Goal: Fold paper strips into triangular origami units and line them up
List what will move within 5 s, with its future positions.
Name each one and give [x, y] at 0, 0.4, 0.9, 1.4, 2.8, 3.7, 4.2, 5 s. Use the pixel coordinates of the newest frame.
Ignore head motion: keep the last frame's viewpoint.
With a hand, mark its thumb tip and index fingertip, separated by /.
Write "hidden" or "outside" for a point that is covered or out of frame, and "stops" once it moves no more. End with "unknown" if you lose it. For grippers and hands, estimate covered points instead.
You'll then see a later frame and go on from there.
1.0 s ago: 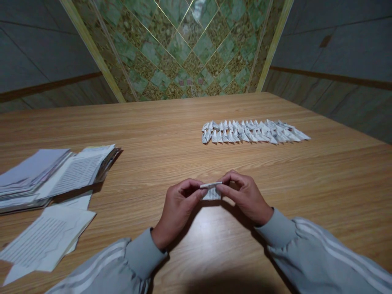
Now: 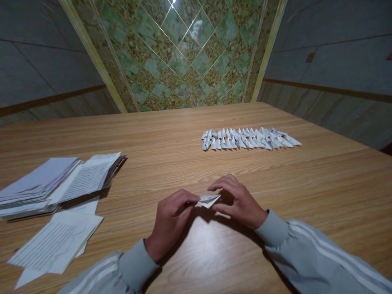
folded printed paper boat: [208, 201] [212, 220] [213, 219] [213, 220] [214, 220] [215, 221] [213, 211] [207, 223]
left hand: [197, 204]/[200, 205] [207, 230]/[206, 228] [208, 228]/[205, 227] [204, 218]/[203, 222] [207, 217]/[210, 216] [215, 216]/[222, 211] [205, 211]/[208, 213] [201, 231]/[199, 236]
right hand: [209, 206]/[210, 195] [217, 217]/[224, 224] [218, 228]/[223, 225] [218, 212]/[222, 217] [216, 211]/[224, 210] [228, 224]/[220, 220] [216, 225]/[218, 209] [213, 226]/[213, 228]

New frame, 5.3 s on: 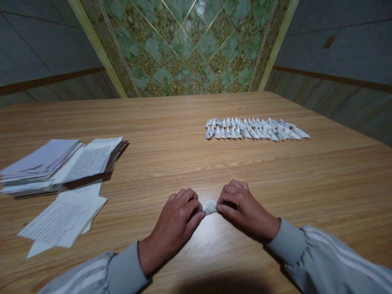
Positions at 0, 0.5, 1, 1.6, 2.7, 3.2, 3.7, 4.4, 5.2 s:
folded printed paper boat: [209, 207] [210, 208] [212, 209] [210, 207] [208, 190] [211, 189] [209, 189] [210, 183] [208, 188]
left hand: [203, 212]/[199, 216] [202, 212]/[198, 214] [205, 212]/[211, 208] [209, 208]/[207, 211] [207, 185]/[207, 186] [211, 185]/[208, 191] [208, 189]/[205, 193] [214, 183]/[209, 185] [205, 188]/[209, 182]
right hand: [216, 207]/[220, 211] [217, 207]/[221, 209] [217, 209]/[222, 207] [210, 207]/[215, 207] [211, 188]/[217, 197] [214, 184]/[217, 195] [212, 185]/[215, 193] [212, 194]/[209, 186] [215, 187]/[206, 184]

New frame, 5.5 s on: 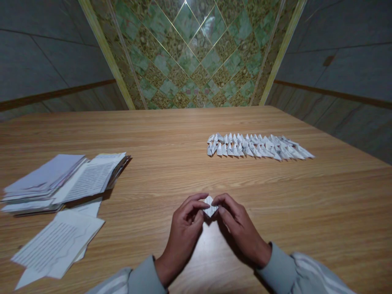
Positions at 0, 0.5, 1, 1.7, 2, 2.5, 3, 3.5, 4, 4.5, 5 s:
folded printed paper boat: [210, 207] [211, 208] [212, 214] [215, 217] [217, 224] [214, 217] [215, 218] [210, 204] [210, 210] stops
left hand: [203, 211]/[209, 212] [214, 214]/[210, 208] [217, 219]/[209, 224] [219, 221]/[213, 224] [222, 226]/[214, 234] [216, 216]/[215, 215] [209, 209]/[207, 218] [195, 201]/[194, 205] [200, 207]/[198, 212] [212, 217]/[200, 207] [207, 210]/[200, 206]
right hand: [216, 207]/[214, 211] [214, 208]/[217, 209] [216, 206]/[219, 217] [215, 208]/[218, 219] [211, 217]/[217, 225] [215, 211]/[214, 214] [216, 208]/[217, 211] [220, 208]/[219, 201] [214, 222]/[215, 218] [216, 217]/[219, 219] [214, 212]/[216, 218]

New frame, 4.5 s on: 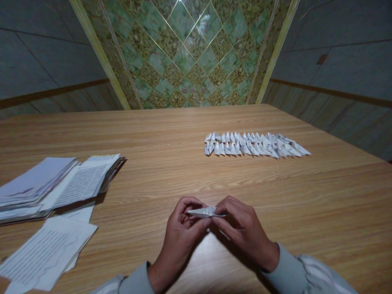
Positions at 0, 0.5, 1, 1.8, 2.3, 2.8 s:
left hand: [211, 219]/[198, 208] [205, 211]/[198, 207] [213, 213]/[204, 201] [204, 203]/[201, 198] [213, 215]/[202, 197] [204, 210]/[199, 191]
right hand: [214, 218]/[217, 220] [213, 213]/[215, 219] [212, 214]/[214, 238] [213, 208]/[221, 229] [209, 219]/[214, 234] [220, 210]/[224, 224]

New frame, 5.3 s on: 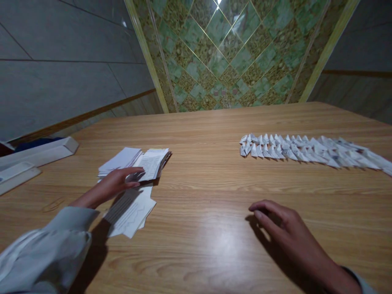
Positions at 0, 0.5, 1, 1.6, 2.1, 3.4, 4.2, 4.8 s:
printed paper sheet: [149, 166] [146, 166] [141, 170] [237, 216] [255, 224] [250, 213] stops
left hand: [145, 179]/[143, 171] [142, 175]/[141, 176] [137, 171]/[134, 174] [231, 238]/[233, 242] [241, 260]/[247, 227] [237, 256]/[250, 227] [245, 258]/[255, 228] [236, 244]/[241, 229]
right hand: [256, 212]/[251, 215] [253, 215]/[249, 221] [251, 215]/[247, 223] [250, 239]/[240, 214] [267, 230]/[275, 246] [262, 211]/[267, 216] [257, 252]/[253, 227] [276, 246]/[265, 233]

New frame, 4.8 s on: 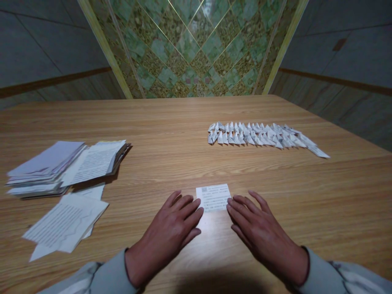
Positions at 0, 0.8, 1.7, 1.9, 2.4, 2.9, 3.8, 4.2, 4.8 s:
left hand: [199, 227]/[204, 213] [205, 218]/[212, 203] [211, 201]/[216, 188] [212, 202]/[218, 183] [212, 200]/[217, 179] [213, 200]/[217, 177] [212, 199]/[218, 177] [212, 199]/[219, 178] [214, 204]/[216, 200]
right hand: [233, 221]/[225, 211] [221, 205]/[216, 203] [223, 202]/[228, 213] [224, 204]/[229, 212] [222, 206]/[229, 212] [224, 207]/[229, 214] [224, 204]/[228, 210] [224, 203]/[228, 205] [224, 206]/[228, 206]

